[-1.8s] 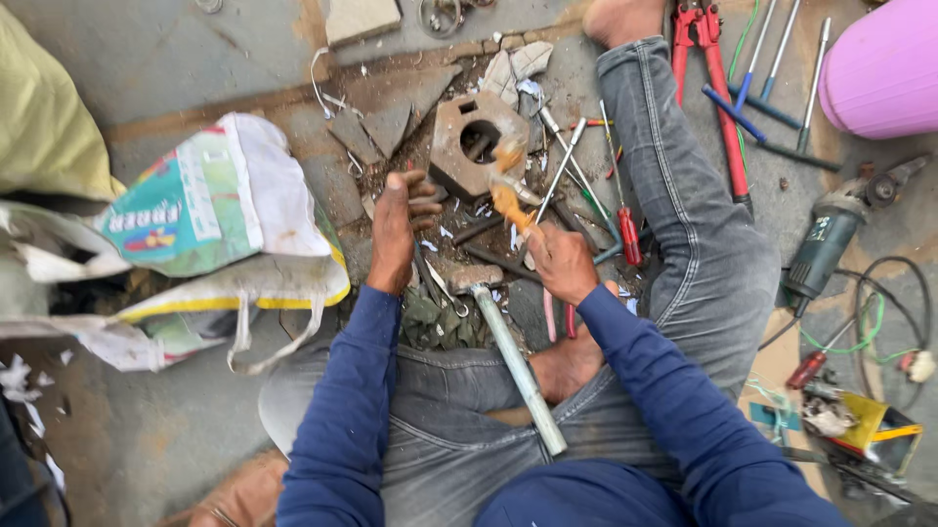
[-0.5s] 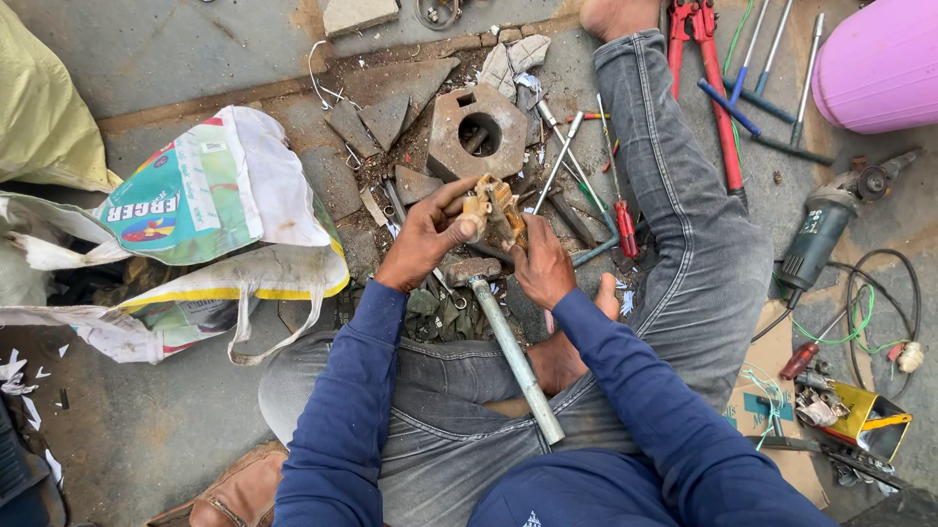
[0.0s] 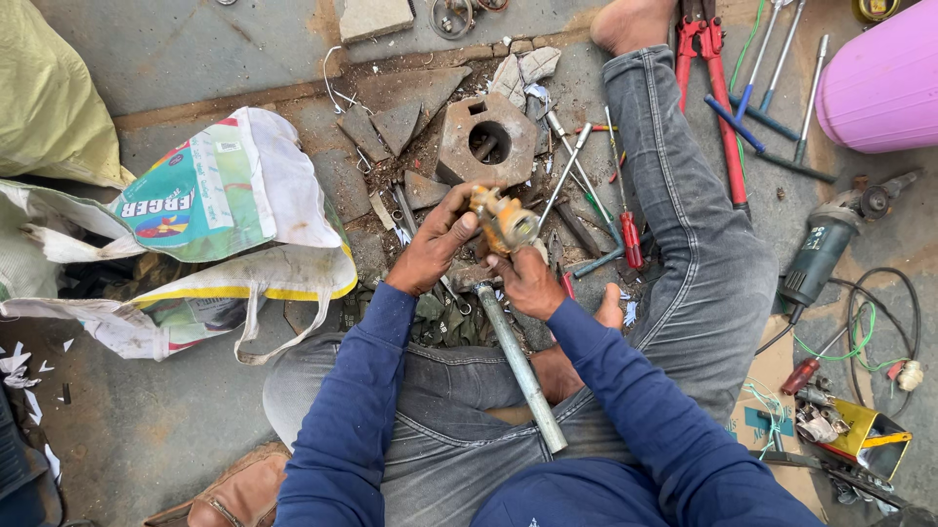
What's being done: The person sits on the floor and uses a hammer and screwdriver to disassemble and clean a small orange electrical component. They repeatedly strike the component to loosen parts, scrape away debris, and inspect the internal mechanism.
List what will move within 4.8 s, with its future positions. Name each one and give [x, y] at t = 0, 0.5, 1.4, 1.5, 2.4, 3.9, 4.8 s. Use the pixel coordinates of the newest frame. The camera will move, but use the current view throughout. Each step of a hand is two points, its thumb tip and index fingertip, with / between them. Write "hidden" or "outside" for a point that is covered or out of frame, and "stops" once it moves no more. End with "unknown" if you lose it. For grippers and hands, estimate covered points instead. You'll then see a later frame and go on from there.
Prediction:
small orange electrical component: [503, 222] [478, 220] [416, 216] [415, 212] [455, 238] [462, 247] [486, 271]
pliers with pink and red handles: [564, 281] [564, 281] [564, 281] [564, 281] [525, 280] [575, 229] [575, 244]
left hand: [476, 216]/[494, 186] [455, 200]/[471, 191] [407, 195]/[436, 188] [405, 191]/[429, 182] [434, 198]/[467, 210] [453, 231]/[480, 213] [507, 274]/[495, 244]
right hand: [488, 257]/[482, 253] [468, 277]/[486, 258] [584, 255]/[595, 236] [567, 273]/[582, 257] [533, 305]/[526, 291] [553, 283]/[541, 244] [569, 314]/[553, 301]

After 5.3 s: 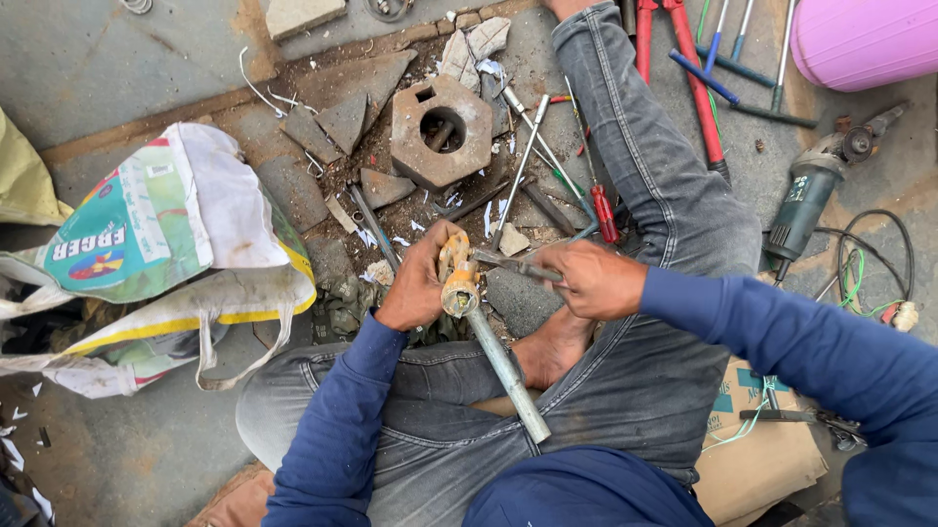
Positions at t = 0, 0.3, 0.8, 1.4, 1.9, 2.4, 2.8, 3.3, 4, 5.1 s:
small orange electrical component: [459, 278] [456, 271] [446, 241] [383, 192] [383, 198] [380, 209] [404, 184] [402, 199] [426, 200] [442, 194]
pliers with pink and red handles: [525, 268] [519, 262] [513, 228] [517, 238] [523, 253] [517, 255] [511, 264] [524, 236] [549, 237] [551, 248]
steel chisel with mushroomed head: [377, 231] [377, 231] [377, 231] [377, 231] [377, 231] [377, 231] [377, 231] [377, 231] [377, 231] [369, 203]
left hand: [481, 275]/[463, 253] [478, 271]/[463, 252] [464, 264]/[464, 235] [412, 221]/[398, 195] [416, 207]/[405, 191] [408, 197]/[374, 178] [423, 181]/[400, 183] [426, 194]/[394, 177] [441, 212]/[409, 188] [452, 202]/[417, 206]
right hand: [553, 289]/[534, 270] [547, 291]/[533, 276] [555, 230]/[541, 209] [531, 258]/[533, 250] [538, 268]/[544, 256] [529, 275]/[535, 260] [522, 283]/[529, 267] [523, 257]/[538, 237] [546, 261]/[563, 227] [401, 267]/[414, 252]

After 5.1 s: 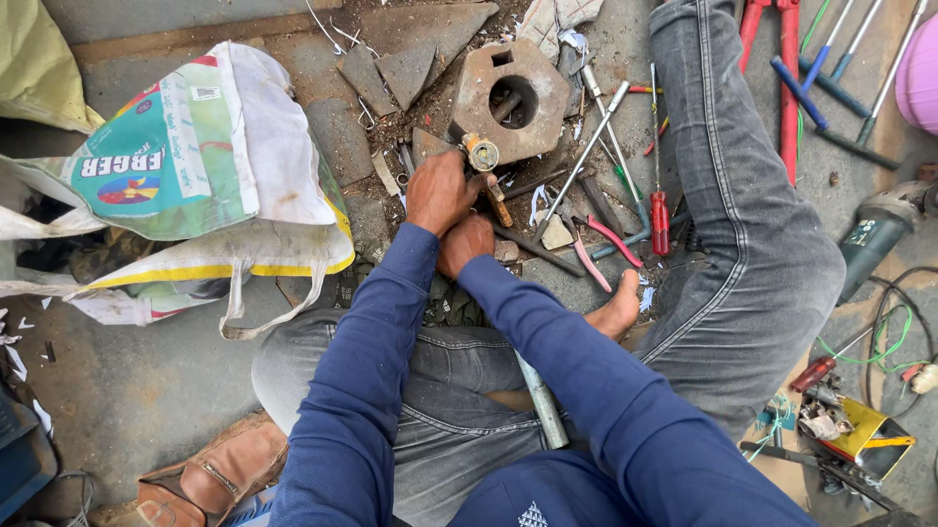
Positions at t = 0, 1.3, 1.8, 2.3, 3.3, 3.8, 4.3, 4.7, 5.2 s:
small orange electrical component: [485, 168] [462, 188] [460, 195] [470, 189] [487, 169] [486, 179] [469, 167] [481, 181] [497, 183]
steel chisel with mushroomed head: [409, 164] [595, 44] [534, 69] [504, 83] [490, 71] [479, 68] [449, 73] [454, 94] [461, 127]
left hand: [494, 179]/[455, 176] [477, 190]/[452, 184] [478, 195]/[455, 189] [469, 193]/[451, 187] [468, 150]/[457, 88] [496, 92]/[469, 44] [461, 94]/[455, 64] [469, 110]/[460, 86] [468, 129]/[447, 110]
right hand: [426, 235]/[442, 222] [532, 102]/[556, 58] [492, 117]/[523, 68] [477, 134]/[503, 98] [479, 117]/[503, 58] [490, 114]/[492, 66] [480, 202]/[492, 188] [497, 210]/[506, 196] [510, 208]/[520, 201]

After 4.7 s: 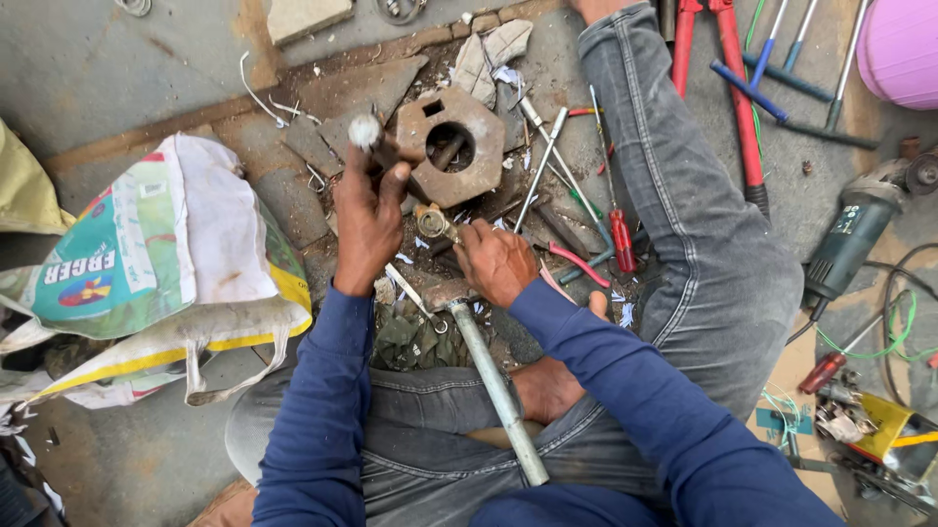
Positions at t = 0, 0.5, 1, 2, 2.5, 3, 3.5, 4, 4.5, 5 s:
small orange electrical component: [434, 224] [451, 224] [465, 218] [450, 237] [450, 231] [456, 224] [455, 220] [457, 223] [457, 232] [457, 232]
steel chisel with mushroomed head: [381, 154] [381, 190] [361, 181] [380, 186] [376, 193] [372, 193] [372, 194] [376, 192] [378, 180] [402, 149]
hammer with steel pipe handle: [494, 384] [494, 384] [494, 384] [494, 384] [494, 384] [494, 384] [494, 384] [494, 384] [494, 384] [473, 341]
left hand: [402, 164]/[391, 143] [390, 190]/[369, 173] [367, 182]/[349, 167] [393, 185]/[387, 169] [392, 193]/[388, 182] [381, 198]/[371, 186] [389, 198]/[370, 185] [395, 196]/[378, 183] [400, 189]/[390, 174] [419, 152]/[403, 142]
right hand: [457, 247]/[465, 233] [467, 246]/[476, 238] [491, 239]/[488, 219] [491, 254]/[494, 244] [485, 255]/[490, 247] [485, 256]/[493, 242] [478, 260]/[486, 244] [475, 272]/[486, 245] [571, 261]/[569, 247] outside

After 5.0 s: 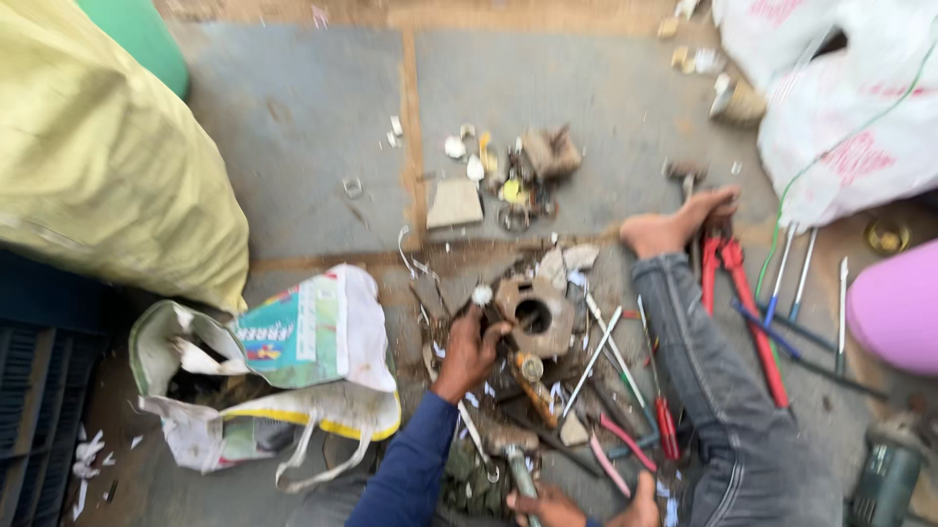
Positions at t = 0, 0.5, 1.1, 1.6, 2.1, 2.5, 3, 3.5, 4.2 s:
steel chisel with mushroomed head: [491, 316] [506, 309] [512, 308] [515, 316] [525, 325] [522, 325] [474, 316] [485, 323] [497, 325]
hammer with steel pipe handle: [525, 490] [578, 481] [562, 380] [504, 345] [488, 351] [571, 361] outside outside outside
left hand: [503, 321]/[492, 312] [515, 314]/[512, 299] [524, 314]/[511, 285] [523, 323]/[517, 307] [526, 332]/[523, 312] [531, 336]/[520, 329] [480, 309]/[476, 301] [496, 317]/[484, 308] [507, 321]/[491, 305]
right hand: [609, 238]/[669, 239] [625, 205]/[719, 209] [609, 406]/[598, 330] [573, 361]/[542, 294] [579, 374]/[553, 308] [650, 404]/[642, 329] outside [561, 469]/[575, 447] [551, 406]/[562, 398]

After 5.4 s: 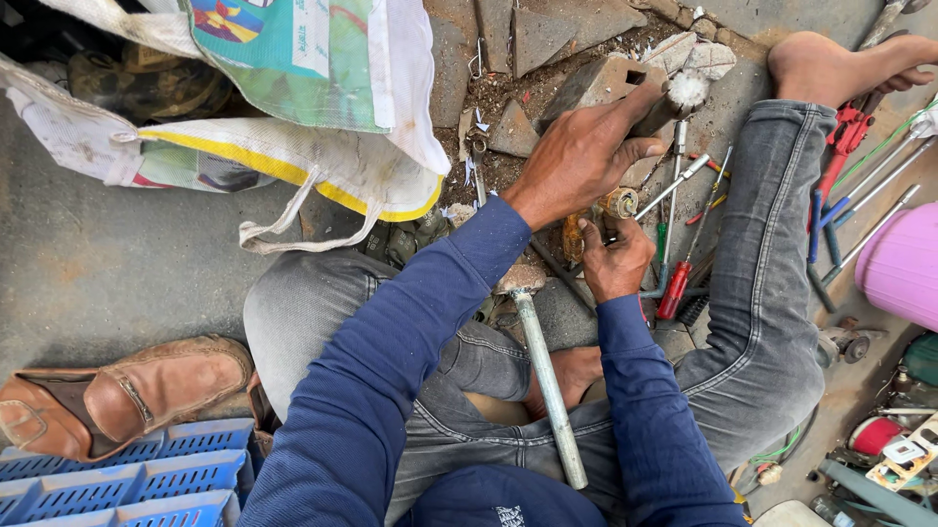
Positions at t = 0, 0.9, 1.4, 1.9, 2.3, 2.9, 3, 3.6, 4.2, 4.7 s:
small orange electrical component: [601, 217] [606, 214] [619, 208] [616, 219] stops
steel chisel with mushroomed head: [657, 117] [663, 123] [630, 127] [626, 120] [630, 116] [640, 123] [635, 125] [623, 139] [605, 107] [596, 113]
hammer with steel pipe handle: [547, 378] [547, 378] [547, 378] [533, 331] [558, 340] outside hidden outside [634, 373] [538, 345]
left hand: [660, 151]/[656, 84] [642, 157]/[655, 89] [626, 146]/[628, 107] [628, 137]/[619, 118] [634, 141]/[627, 122] [630, 140]/[646, 102] [627, 145]/[631, 125] [625, 163]/[627, 143] [618, 136]/[607, 121] [613, 130]/[586, 115]
right hand: [584, 222]/[602, 223] [584, 223]/[601, 219] [580, 220]/[605, 202] [512, 314]/[504, 320] [521, 336]/[519, 324] [792, 376]/[729, 352] outside/[884, 375] [846, 336]/[875, 321] [589, 355]/[577, 335] [503, 320]/[512, 316]

